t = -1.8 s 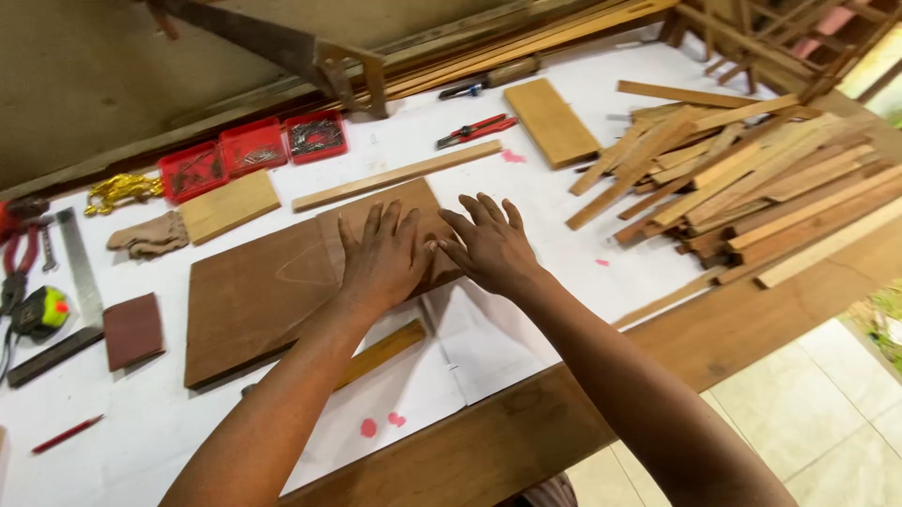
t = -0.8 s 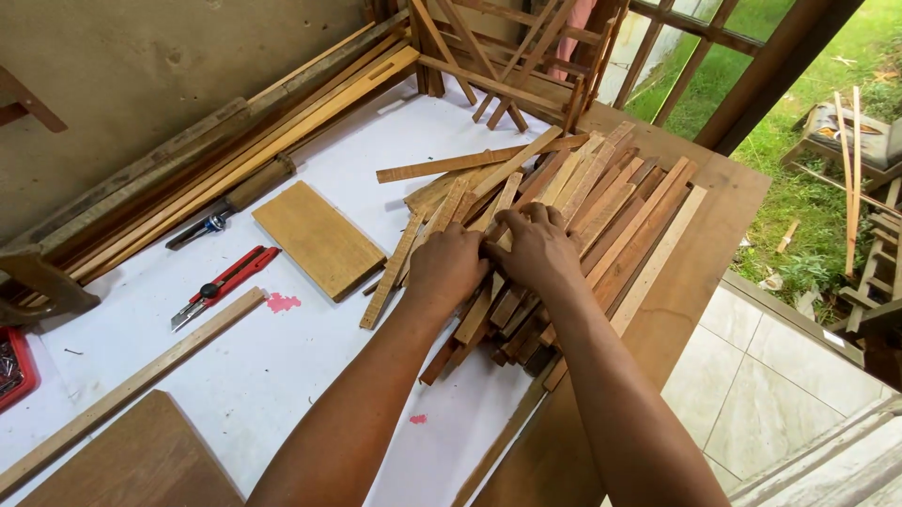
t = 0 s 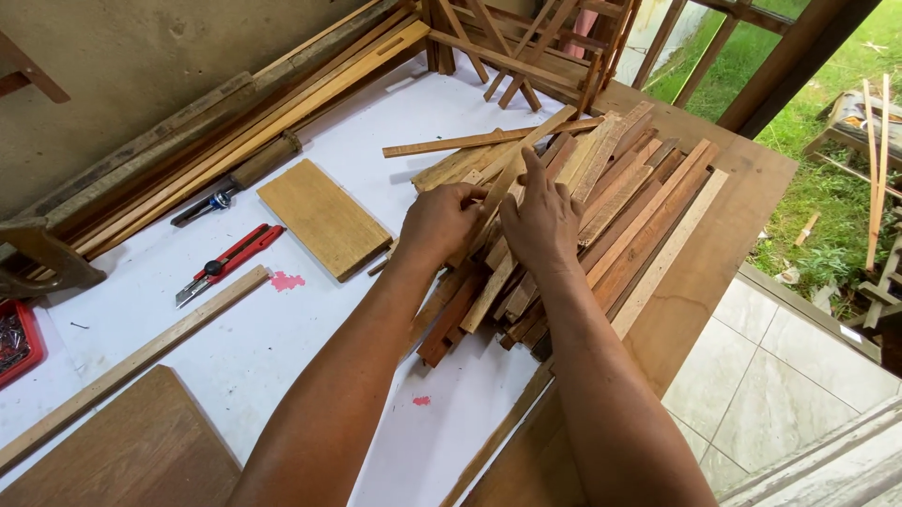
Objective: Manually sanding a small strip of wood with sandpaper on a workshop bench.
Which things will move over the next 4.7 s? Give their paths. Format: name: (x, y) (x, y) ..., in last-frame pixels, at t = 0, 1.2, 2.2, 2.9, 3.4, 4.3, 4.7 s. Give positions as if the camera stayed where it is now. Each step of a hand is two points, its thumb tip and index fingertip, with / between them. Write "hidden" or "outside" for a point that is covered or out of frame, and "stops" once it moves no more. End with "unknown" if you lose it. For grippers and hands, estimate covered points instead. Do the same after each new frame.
left hand: (480, 207)/(485, 196) (502, 246)/(480, 229) (472, 210)/(471, 201) (499, 235)/(477, 220) (486, 204)/(485, 197) (486, 204)/(491, 219) (475, 206)/(478, 199)
right hand: (508, 198)/(529, 152) (528, 200)/(528, 167) (520, 199)/(534, 166) (519, 221)/(510, 206) (503, 198)/(507, 176) (511, 183)/(514, 159) (507, 196)/(505, 169)

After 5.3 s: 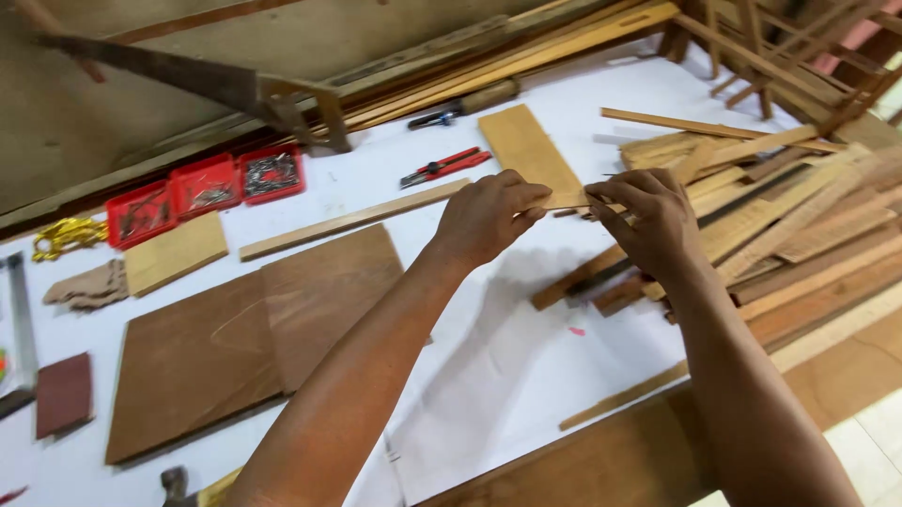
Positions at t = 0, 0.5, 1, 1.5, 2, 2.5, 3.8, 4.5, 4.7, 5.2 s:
short light wooden strip: (567, 206) (312, 281) (48, 482) (58, 494) outside outside hidden hidden hidden hidden
left hand: (540, 213)/(545, 197) (219, 337)/(214, 320) outside outside outside (389, 320)/(388, 301) (661, 203)/(640, 188) (649, 209)/(632, 205) (643, 186)/(640, 188) (658, 189)/(639, 182)
right hand: (595, 208)/(594, 189) (325, 300)/(306, 287) outside outside (74, 484)/(66, 459) (424, 316)/(422, 296) (683, 190)/(685, 170) (682, 196)/(693, 164) (686, 185)/(701, 151) (692, 183)/(731, 150)

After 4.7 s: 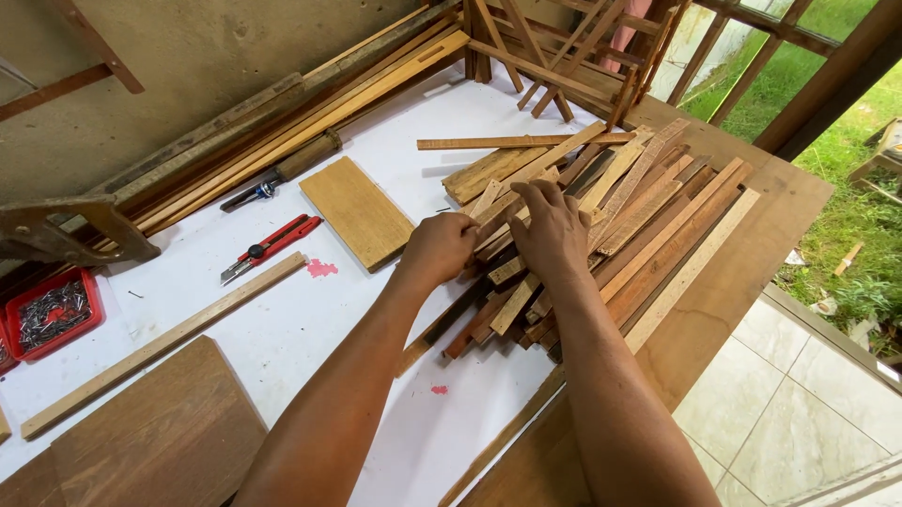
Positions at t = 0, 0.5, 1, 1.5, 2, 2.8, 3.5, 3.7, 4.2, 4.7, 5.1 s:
short light wooden strip: hidden hidden hidden hidden hidden (475, 214) (484, 224) (498, 212) (476, 188) (470, 178) (499, 192)
left hand: (475, 232)/(476, 231) (487, 234)/(470, 229) (483, 245)/(472, 256) (473, 237)/(476, 229) (476, 234)/(459, 245) (441, 250)/(443, 225) (468, 257)/(481, 235) (469, 261)/(484, 226) (468, 232)/(453, 192) (468, 224)/(446, 182) (478, 229)/(468, 205)
right hand: (513, 221)/(516, 186) (517, 218)/(541, 179) (517, 224)/(518, 203) (534, 228)/(522, 222) (529, 229)/(531, 220) (520, 223)/(518, 209) (516, 203)/(528, 185) (513, 200)/(546, 166) (543, 216)/(542, 195) (537, 219)/(534, 206) (524, 214)/(533, 194)

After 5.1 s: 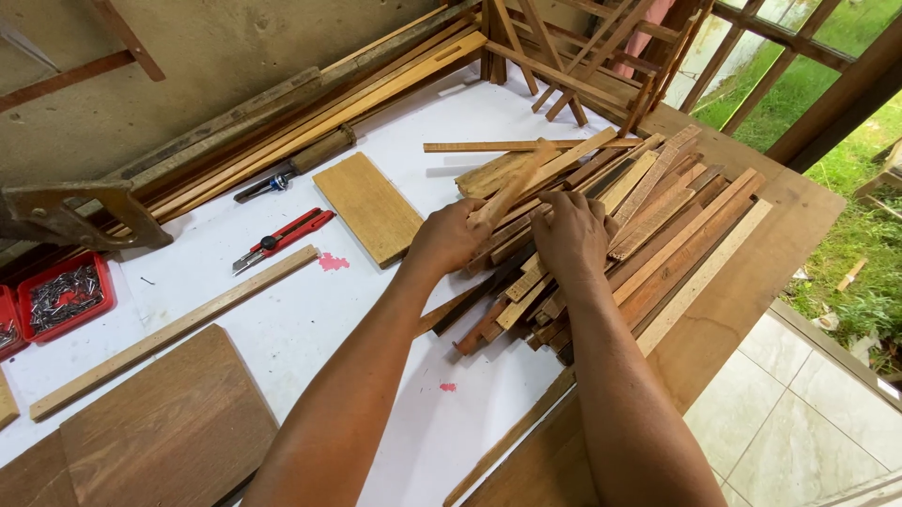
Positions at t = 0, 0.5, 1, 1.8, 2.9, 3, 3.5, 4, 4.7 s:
short light wooden strip: (510, 190) (528, 218) (513, 209) (212, 369) outside outside outside outside outside
left hand: (489, 226)/(479, 203) (490, 261)/(507, 236) (484, 221)/(491, 209) (173, 415)/(175, 387) outside outside outside outside outside
right hand: (535, 213)/(544, 194) (567, 180)/(581, 152) (542, 212)/(533, 181) (238, 381)/(216, 357) outside outside outside outside outside

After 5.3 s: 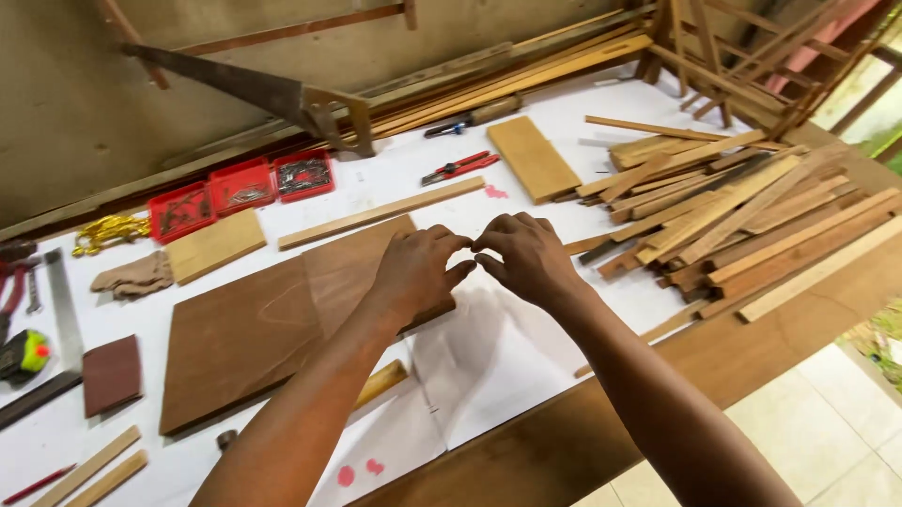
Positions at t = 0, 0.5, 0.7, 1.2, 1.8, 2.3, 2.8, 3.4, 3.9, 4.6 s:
short light wooden strip: hidden hidden hidden hidden (669, 176) (670, 178) (662, 172) (657, 179) (624, 180) (405, 246)
left hand: (473, 268)/(468, 248) (632, 189)/(627, 177) (657, 194)/(641, 181) (655, 199)/(644, 191) (647, 215)/(636, 209) (641, 181)/(640, 185) (638, 182)/(643, 161) (633, 177)/(624, 176) (610, 175)/(596, 168) (368, 267)/(356, 252)
right hand: (480, 260)/(476, 250) (671, 171)/(670, 161) (689, 185)/(690, 174) (707, 193)/(705, 180) (705, 200)/(705, 180) (701, 184)/(719, 148) (693, 182)/(711, 150) (690, 174)/(698, 159) (659, 177)/(667, 183) (455, 243)/(457, 226)

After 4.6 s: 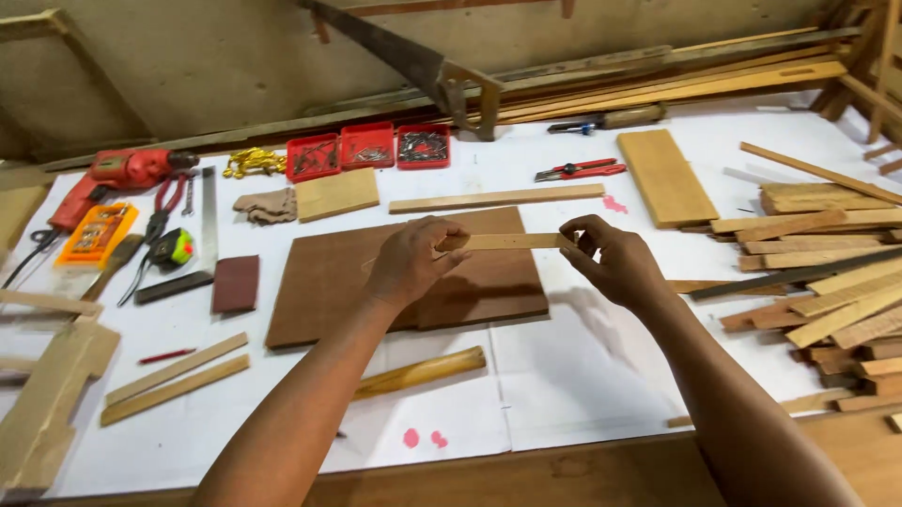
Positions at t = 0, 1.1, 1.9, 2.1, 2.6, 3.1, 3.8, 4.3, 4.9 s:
short light wooden strip: (510, 241) (382, 274) (352, 276) (352, 276) (361, 273) (381, 274) (362, 282) (375, 278) (373, 278)
folded maroon sandpaper: (235, 284) (235, 284) (218, 272) (215, 284) (393, 265) (362, 281) (394, 267) (405, 261) (358, 277)
left hand: (470, 252)/(461, 235) (335, 291)/(335, 284) (191, 303)/(190, 278) (192, 290)/(190, 268) (346, 304)/(342, 280) (340, 301)/(334, 293) (349, 340)/(330, 300) (328, 329)/(335, 302) (327, 330)/(331, 302)
right hand: (563, 250)/(568, 234) (430, 272)/(438, 256) (205, 321)/(200, 295) (204, 298)/(201, 276) (382, 312)/(371, 274) (354, 310)/(340, 280) (369, 294)/(373, 268) (383, 287)/(382, 263) (340, 309)/(339, 281)

